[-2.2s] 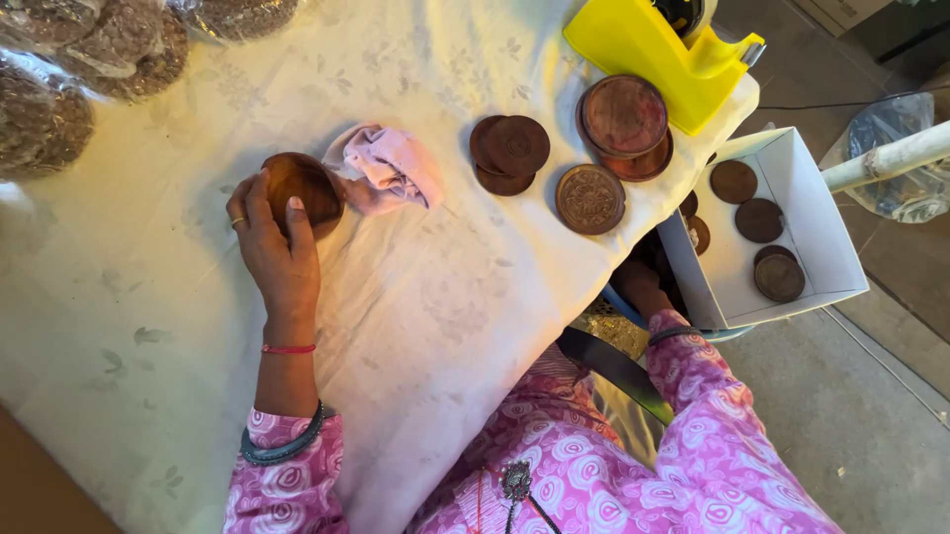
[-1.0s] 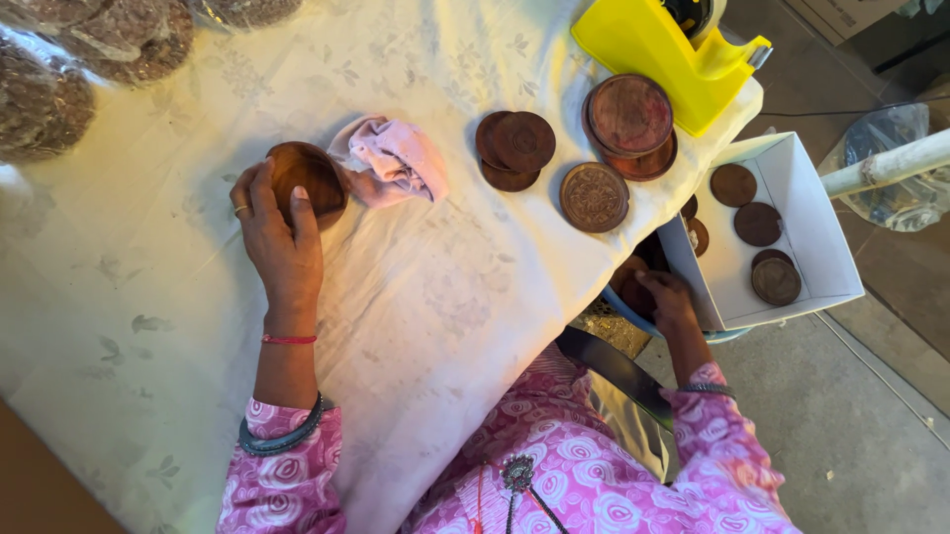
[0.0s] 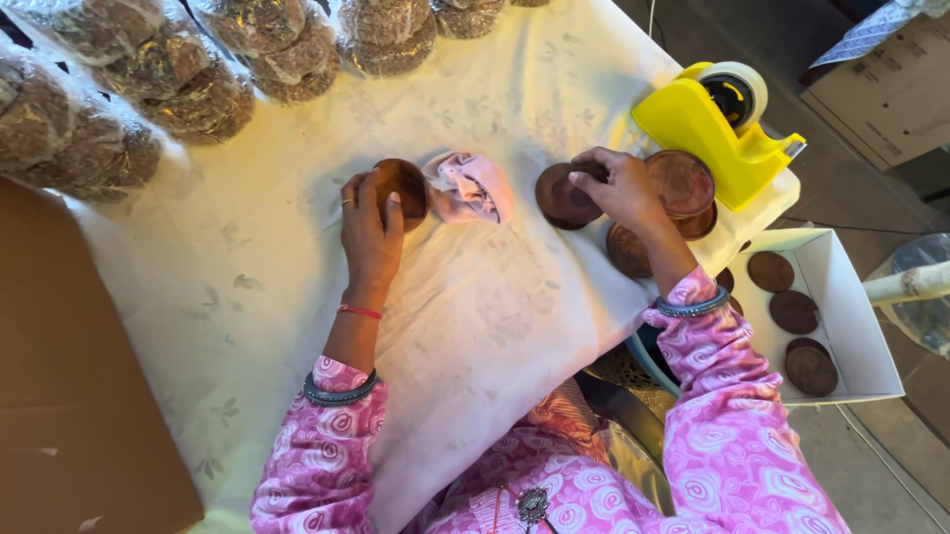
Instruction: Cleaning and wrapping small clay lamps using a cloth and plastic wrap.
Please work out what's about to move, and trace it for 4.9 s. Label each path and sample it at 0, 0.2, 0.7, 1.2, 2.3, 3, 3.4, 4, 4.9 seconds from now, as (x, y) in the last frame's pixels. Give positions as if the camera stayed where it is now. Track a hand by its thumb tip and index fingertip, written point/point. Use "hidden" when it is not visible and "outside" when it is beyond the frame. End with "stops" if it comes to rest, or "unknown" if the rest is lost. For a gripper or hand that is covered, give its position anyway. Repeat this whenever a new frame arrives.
pink cloth: (466, 187) (466, 187) (466, 187) (517, 123) (556, 85) (253, 298) (265, 308) (272, 253) (275, 247)
light brown round disc: (579, 184) (542, 194) (542, 194) (542, 194) (462, 190) (339, 239) (263, 268) (286, 284) (286, 281)
reddish brown round disc: (579, 190) (513, 235) stops
left hand: (393, 195)/(375, 170) (394, 195)/(376, 170) (396, 196)/(379, 171) (403, 196)/(377, 167) (462, 176)/(448, 182) (245, 265)/(276, 220) (215, 289)/(242, 237) (228, 282)/(264, 231) (223, 281)/(265, 231)
right hand: (575, 177)/(577, 163) (582, 173)/(586, 157) (490, 228)/(486, 162) (517, 140)/(524, 120) (559, 97)/(567, 83) (293, 306)/(248, 279) (299, 310)/(263, 288) (297, 272)/(267, 245) (297, 271)/(272, 237)

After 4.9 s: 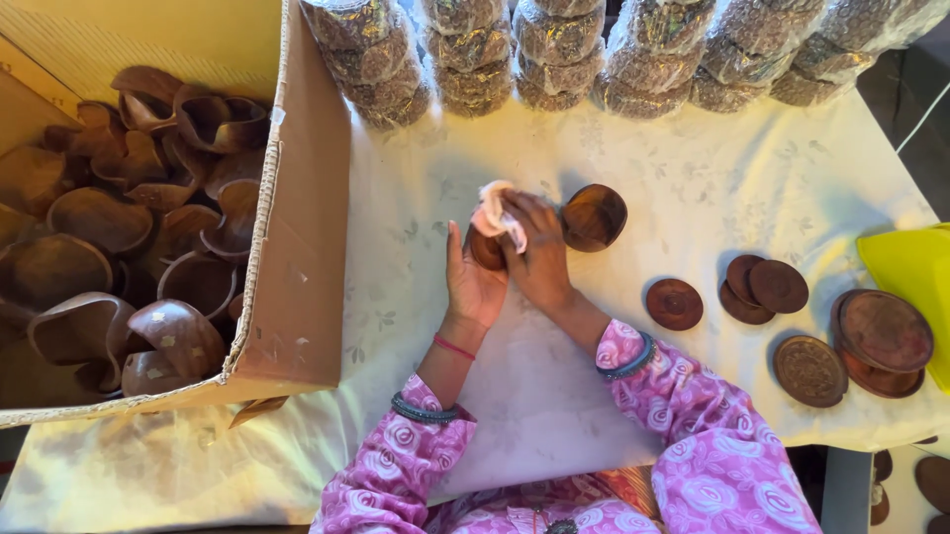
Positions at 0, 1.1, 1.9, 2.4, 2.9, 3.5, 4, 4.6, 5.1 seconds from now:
pink cloth: (499, 215) (479, 240) (478, 232) (513, 217) (491, 222) (490, 225) (480, 240) (502, 248) (517, 236)
left hand: (443, 223)/(487, 201) (457, 222)/(491, 203) (449, 223)/(485, 202) (462, 221)/(480, 214) (468, 221)/(487, 199) (456, 217)/(484, 195) (455, 220)/(486, 197) (460, 218)/(440, 184) (473, 212)/(477, 227)
right hand: (501, 241)/(499, 207) (480, 263)/(476, 228) (490, 254)/(491, 220) (513, 223)/(503, 219) (498, 239)/(501, 216) (492, 245)/(496, 221) (481, 263)/(480, 231) (496, 239)/(487, 244) (513, 228)/(507, 223)

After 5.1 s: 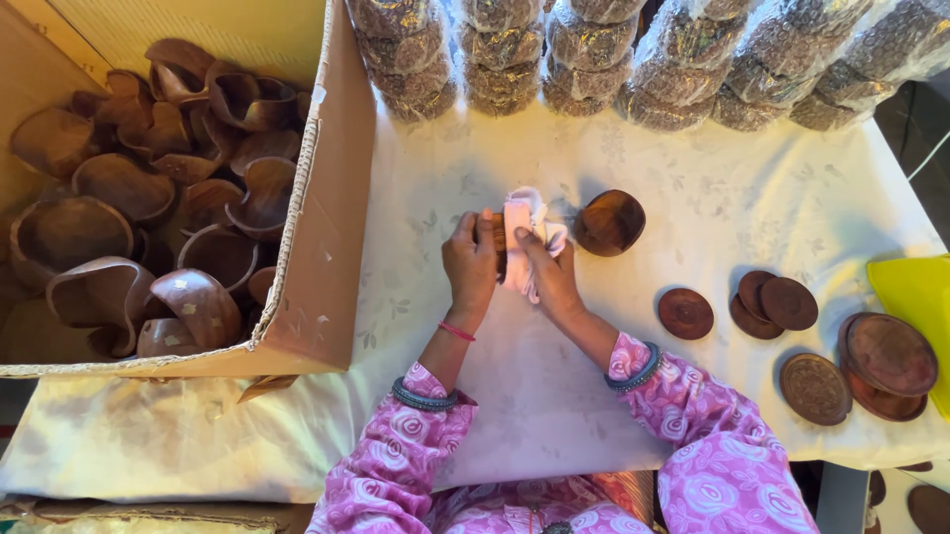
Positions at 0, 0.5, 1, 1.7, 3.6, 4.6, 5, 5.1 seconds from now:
pink cloth: (528, 237) (543, 268) (748, 228) (718, 225) (711, 239) (726, 238) (556, 216) (515, 222)
light brown round disc: (497, 246) (481, 235) (581, 203) (592, 222) stops
reddish brown round disc: (686, 314) (686, 314) (686, 314) (686, 314) (686, 314) (647, 280) hidden hidden
left hand: (486, 211)/(489, 227) (455, 207)/(463, 212) (574, 185)/(568, 174) (624, 236)/(626, 226) (539, 481)/(553, 473) (659, 292)/(649, 272) (533, 199)/(567, 181) (517, 200)/(560, 184)
right hand: (524, 230)/(518, 225) (557, 269)/(555, 264) (742, 223)/(752, 222) (709, 225)/(717, 218) (729, 244)/(734, 219) (750, 219)/(740, 231) (569, 247)/(567, 221) (530, 247)/(528, 212)

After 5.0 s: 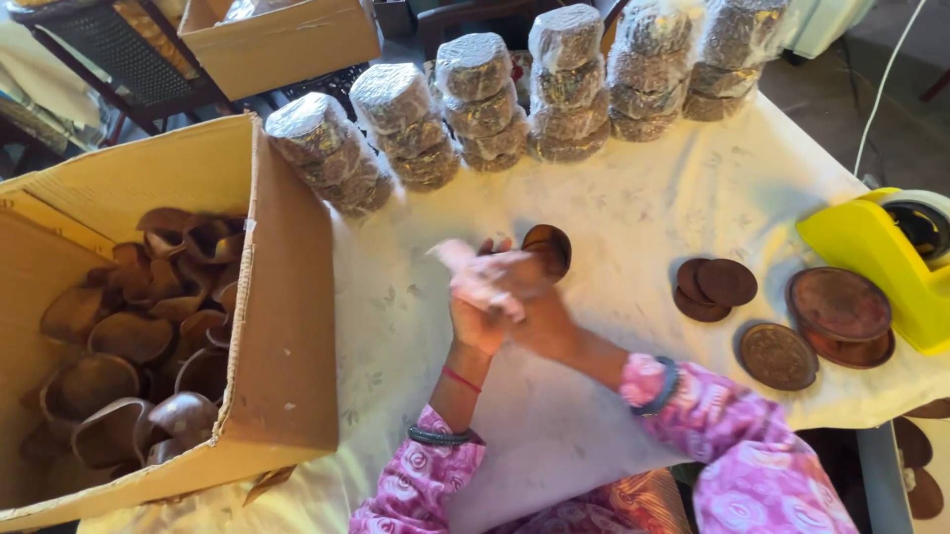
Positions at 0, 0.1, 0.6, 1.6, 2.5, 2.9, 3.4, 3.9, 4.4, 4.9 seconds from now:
pink cloth: (478, 276) (448, 289) (441, 294) (456, 273) (454, 291) (474, 259) (479, 256) (493, 267) (459, 292) (447, 305)
left hand: (461, 265)/(489, 241) (450, 270)/(485, 245) (439, 273)/(463, 250) (442, 270)/(470, 246) (423, 268)/(455, 243) (457, 274)/(487, 250) (477, 280)/(490, 251) (456, 270)/(448, 249) (429, 270)/(456, 241) (433, 267)/(466, 237)
right hand: (498, 299)/(488, 278) (469, 307)/(455, 279) (471, 314)/(447, 280) (478, 290)/(463, 252) (465, 318)/(455, 280) (483, 290)/(481, 251) (491, 279)/(487, 244) (491, 292)/(493, 275) (471, 323)/(462, 287) (462, 330)/(454, 287)

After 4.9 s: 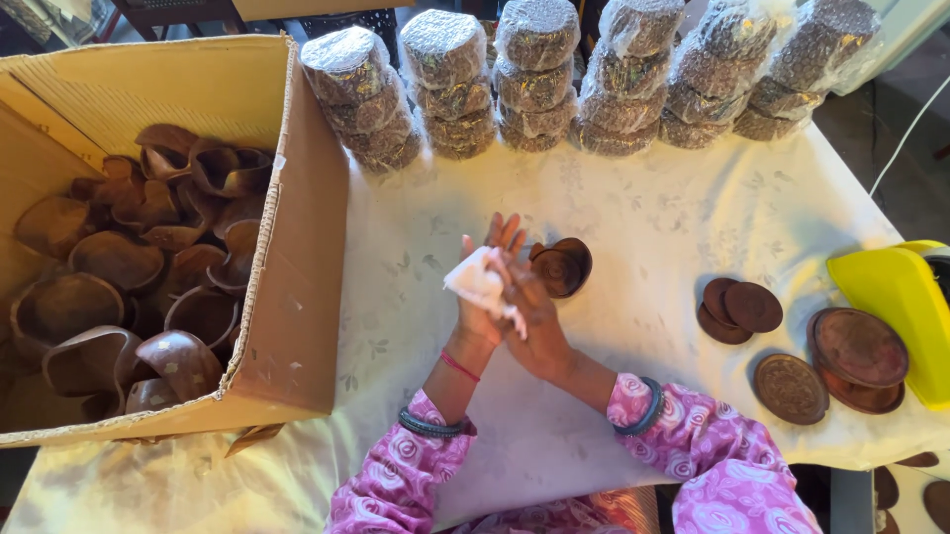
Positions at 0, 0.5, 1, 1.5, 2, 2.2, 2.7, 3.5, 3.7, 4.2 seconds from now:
pink cloth: (481, 283) (524, 247) (549, 241) (558, 284) (665, 260) (663, 257) (638, 259) (625, 261) (623, 268) (618, 278)
reddish brown round disc: hidden hidden (536, 271) (492, 263) (557, 262) (565, 266) (560, 269) (552, 274) stops
dark brown round disc: (753, 307) (753, 307) (753, 307) (753, 307) (753, 307) (753, 307) (753, 307) (783, 315) (764, 292) (513, 299)
brown notched bowl-shaped holder: (561, 267) (561, 267) (561, 267) (561, 267) (561, 267) (561, 267) (590, 265) (554, 270) stops
left hand: (464, 241)/(503, 216) (515, 254)/(534, 229) (524, 255)/(542, 259) (472, 241)/(485, 244) (550, 239)/(546, 235) (555, 248)/(555, 243) (622, 255)/(620, 241) (773, 343)/(809, 286) (783, 331)/(769, 263) (552, 311)/(515, 292)
right hand: (491, 312)/(492, 266) (526, 277)/(535, 231) (547, 249)/(549, 241) (550, 268)/(547, 277) (661, 242)/(663, 251) (655, 243)/(660, 248) (637, 258)/(643, 246) (626, 266)/(631, 243) (624, 270)/(625, 246) (609, 286)/(620, 264)

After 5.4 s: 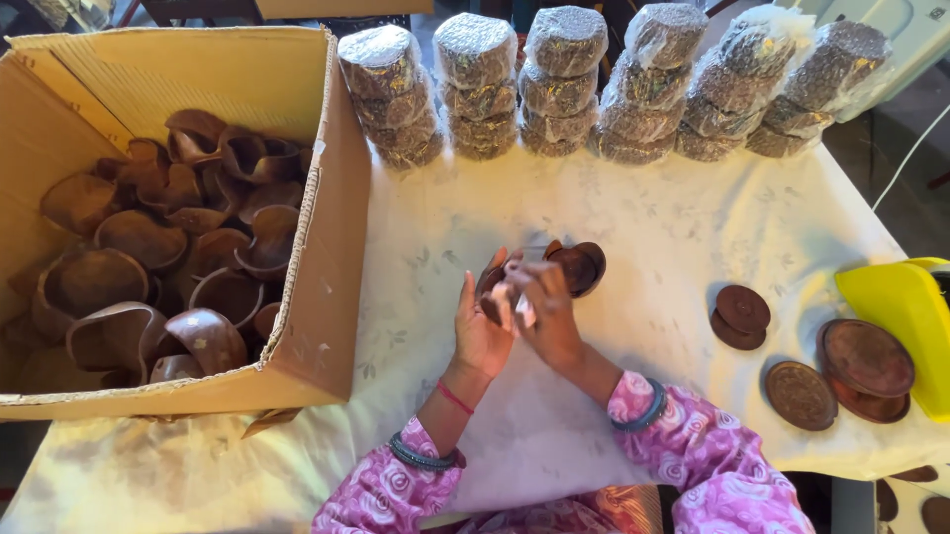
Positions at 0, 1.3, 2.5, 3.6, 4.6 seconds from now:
pink cloth: (515, 291) (516, 302) (500, 326) (516, 318) (491, 359)
dark brown round disc: (491, 292) (501, 311) (486, 313) (502, 324) hidden
left hand: (465, 272)/(504, 249) (477, 281)/(520, 270) (462, 281)/(480, 272) (474, 295)/(515, 282) (476, 296)/(508, 292)
right hand: (512, 304)/(507, 274) (510, 311)/(508, 283) (495, 340)/(491, 300) (513, 319)/(508, 281) (494, 344)/(486, 317)

